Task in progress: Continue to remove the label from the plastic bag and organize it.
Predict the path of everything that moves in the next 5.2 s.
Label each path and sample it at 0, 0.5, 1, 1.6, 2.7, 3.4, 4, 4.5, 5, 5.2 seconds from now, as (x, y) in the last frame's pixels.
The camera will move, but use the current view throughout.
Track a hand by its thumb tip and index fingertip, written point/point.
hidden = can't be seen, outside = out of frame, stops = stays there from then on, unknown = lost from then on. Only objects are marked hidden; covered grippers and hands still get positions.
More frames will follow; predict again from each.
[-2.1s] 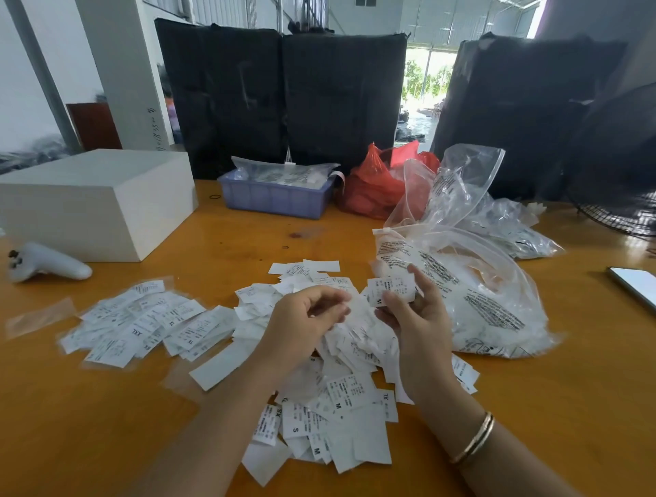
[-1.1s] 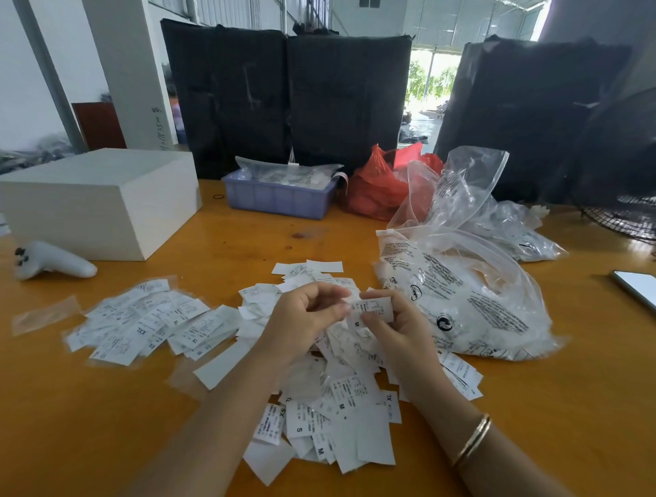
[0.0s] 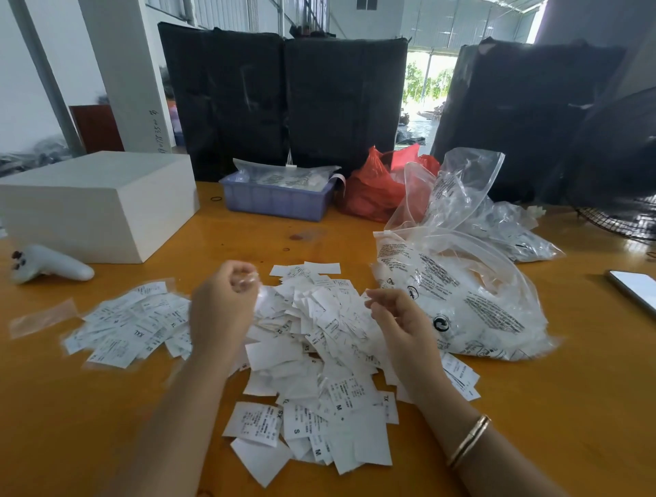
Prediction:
small clear plastic sleeve: hidden hidden hidden hidden (341, 297) (300, 283) (321, 292) (342, 299) (336, 308) (334, 306)
white printed label: hidden hidden hidden hidden hidden hidden (369, 301) (366, 287) (361, 290) (361, 294)
left hand: (257, 275)/(255, 268) (263, 296)/(263, 267) (314, 317)/(327, 311) (316, 318)/(328, 311) (331, 284)/(335, 275) (294, 276)/(286, 262) (314, 283)/(318, 282) (339, 307)/(336, 299) (344, 309)/(341, 298) (339, 302)/(337, 293)
right hand: (372, 304)/(365, 294) (427, 281)/(412, 272) (443, 301)/(440, 296) (432, 291)/(432, 291) (349, 312)/(349, 279) (305, 339)/(314, 324) (377, 288)/(370, 289) (370, 297)/(367, 290) (354, 301)/(369, 266) (357, 303)/(359, 284)

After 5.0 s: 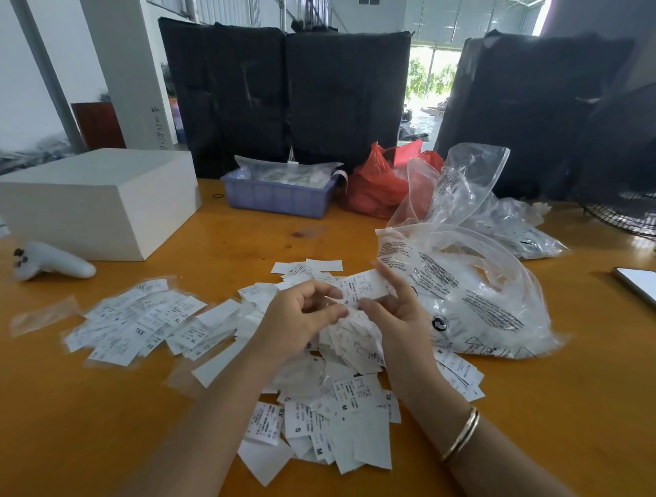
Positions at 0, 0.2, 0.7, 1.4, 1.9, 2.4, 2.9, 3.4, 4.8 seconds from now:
small clear plastic sleeve: (338, 305) (336, 303) (339, 310) (338, 318) (333, 320) (337, 303) (235, 302) hidden hidden
white printed label: (363, 287) (363, 291) (355, 305) (365, 300) (336, 316) (337, 303) (235, 302) hidden hidden
left hand: (346, 306)/(343, 296) (341, 299)/(339, 291) (345, 302)/(344, 294) (346, 311)/(347, 305) (341, 296)/(344, 291) (333, 299)/(334, 282) (230, 302)/(229, 285) (278, 290)/(296, 280) (323, 311)/(336, 309)
right hand: (356, 299)/(371, 263) (359, 301)/(361, 282) (360, 300)/(362, 315) (381, 288)/(380, 283) (348, 301)/(339, 293) (366, 301)/(369, 277) (428, 279)/(412, 270) (448, 301)/(438, 282) (438, 305)/(434, 290)

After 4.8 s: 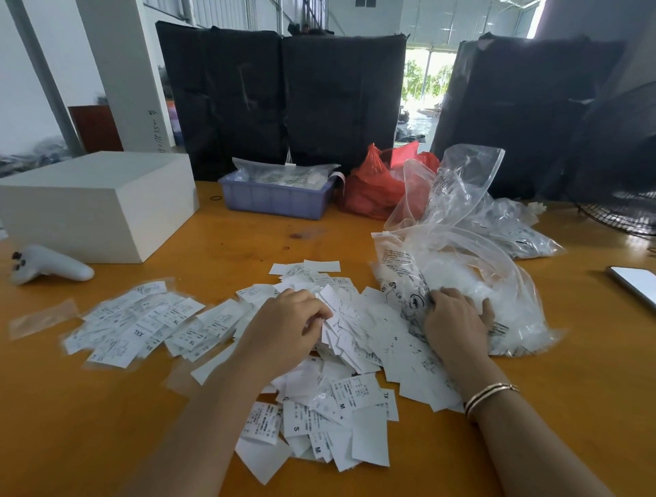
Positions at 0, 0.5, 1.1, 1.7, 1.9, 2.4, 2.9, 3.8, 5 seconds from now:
small clear plastic sleeve: hidden (386, 275) (347, 299) (304, 274) (302, 275) (309, 280) (314, 282) (322, 291) (318, 290)
left hand: (321, 311)/(333, 309) (317, 292)/(329, 285) (342, 302)/(347, 297) (294, 279)/(292, 277) (287, 281)/(291, 272) (295, 279)/(301, 278) (300, 281)/(306, 280) (313, 287)/(319, 285) (311, 278)/(308, 280)
right hand: (435, 304)/(430, 290) (392, 281)/(387, 257) (357, 299)/(356, 307) (324, 326)/(326, 309) (333, 318)/(335, 299) (350, 316)/(347, 324) (350, 308)/(347, 315) (370, 302)/(358, 301) (367, 303)/(356, 294)

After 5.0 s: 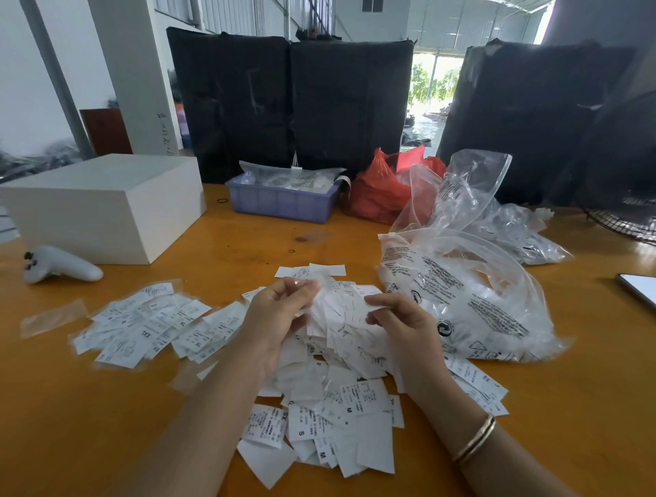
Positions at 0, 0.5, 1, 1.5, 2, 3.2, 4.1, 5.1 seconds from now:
small clear plastic sleeve: (324, 294) (344, 292) (320, 284) (320, 281) (323, 286) (325, 289) (307, 282) hidden
white printed label: (373, 304) (357, 314) (378, 285) (353, 320) (366, 317) (363, 305) (307, 282) hidden
left hand: (317, 281)/(314, 284) (342, 295)/(333, 291) (329, 292)/(328, 296) (326, 285)/(328, 294) (326, 289)/(327, 294) (336, 298)/(334, 290) (328, 292)/(319, 291) (328, 307)/(335, 296)
right hand: (373, 308)/(362, 299) (348, 312)/(341, 318) (376, 302)/(366, 292) (361, 329)/(343, 308) (372, 311)/(356, 295) (379, 301)/(369, 286) (377, 300)/(374, 302) (463, 287)/(452, 279)

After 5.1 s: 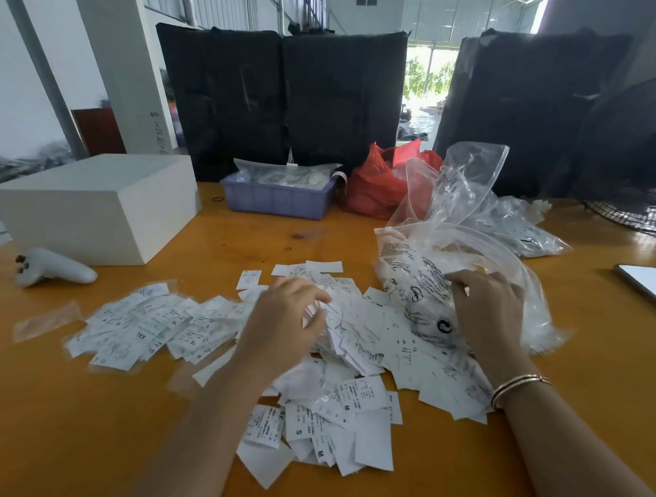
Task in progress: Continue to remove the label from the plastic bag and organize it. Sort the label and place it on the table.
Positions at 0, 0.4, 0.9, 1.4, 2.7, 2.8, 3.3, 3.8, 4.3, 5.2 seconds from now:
small clear plastic sleeve: hidden (390, 278) (350, 305) (321, 281) (317, 287) (321, 291) (333, 295) (312, 285) (327, 297) (342, 306)
white printed label: hidden hidden hidden hidden (389, 272) (391, 281) (384, 280) (341, 318) (388, 286) (384, 279)
left hand: (324, 304)/(331, 293) (356, 312)/(363, 302) (345, 306)/(348, 306) (307, 283)/(312, 283) (326, 291)/(319, 282) (332, 295)/(326, 281) (341, 298)/(338, 276) (305, 277)/(309, 267) (336, 303)/(332, 277) (344, 302)/(346, 299)
right hand: (460, 281)/(450, 273) (413, 269)/(409, 250) (373, 296)/(367, 277) (394, 349)/(399, 321) (380, 288)/(379, 272) (377, 286)/(376, 280) (372, 278)/(366, 277) (333, 316)/(339, 322) (376, 286)/(385, 288) (377, 280)/(374, 283)

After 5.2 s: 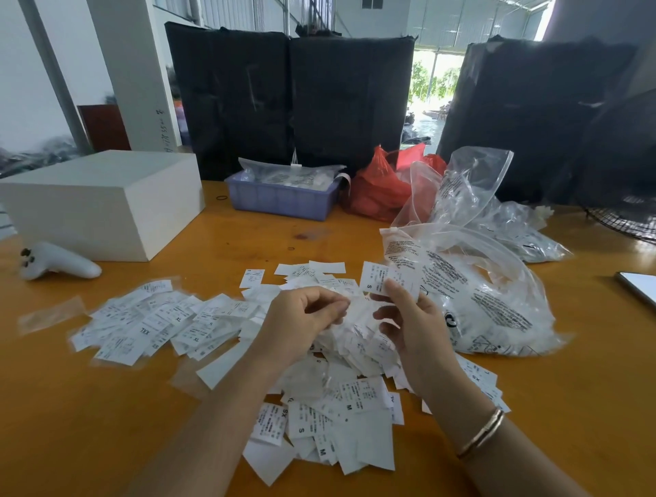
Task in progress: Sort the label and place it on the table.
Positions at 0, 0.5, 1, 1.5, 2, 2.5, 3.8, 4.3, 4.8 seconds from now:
small clear plastic sleeve: (347, 306) (340, 305) (339, 303) (339, 309) (346, 304) (274, 298) (214, 300) stops
white printed label: (390, 281) (377, 295) (373, 293) (375, 301) (349, 302) (274, 298) (214, 300) stops
small clear plastic sleeve: hidden hidden hidden hidden hidden hidden (356, 306) (341, 296) (338, 294)
left hand: (348, 302)/(350, 299) (344, 297)/(344, 296) (346, 298)/(346, 301) (341, 298)/(343, 294) (346, 305)/(345, 296) (276, 279)/(273, 268) (358, 308)/(357, 314) (335, 298)/(342, 285) (338, 295)/(336, 272)
right hand: (381, 281)/(378, 285) (369, 294)/(367, 297) (370, 291)/(368, 298) (369, 299)/(367, 304) (373, 296)/(375, 295) (471, 258)/(459, 244) (360, 308)/(356, 301) (395, 351)/(412, 332) (375, 291)/(365, 290)

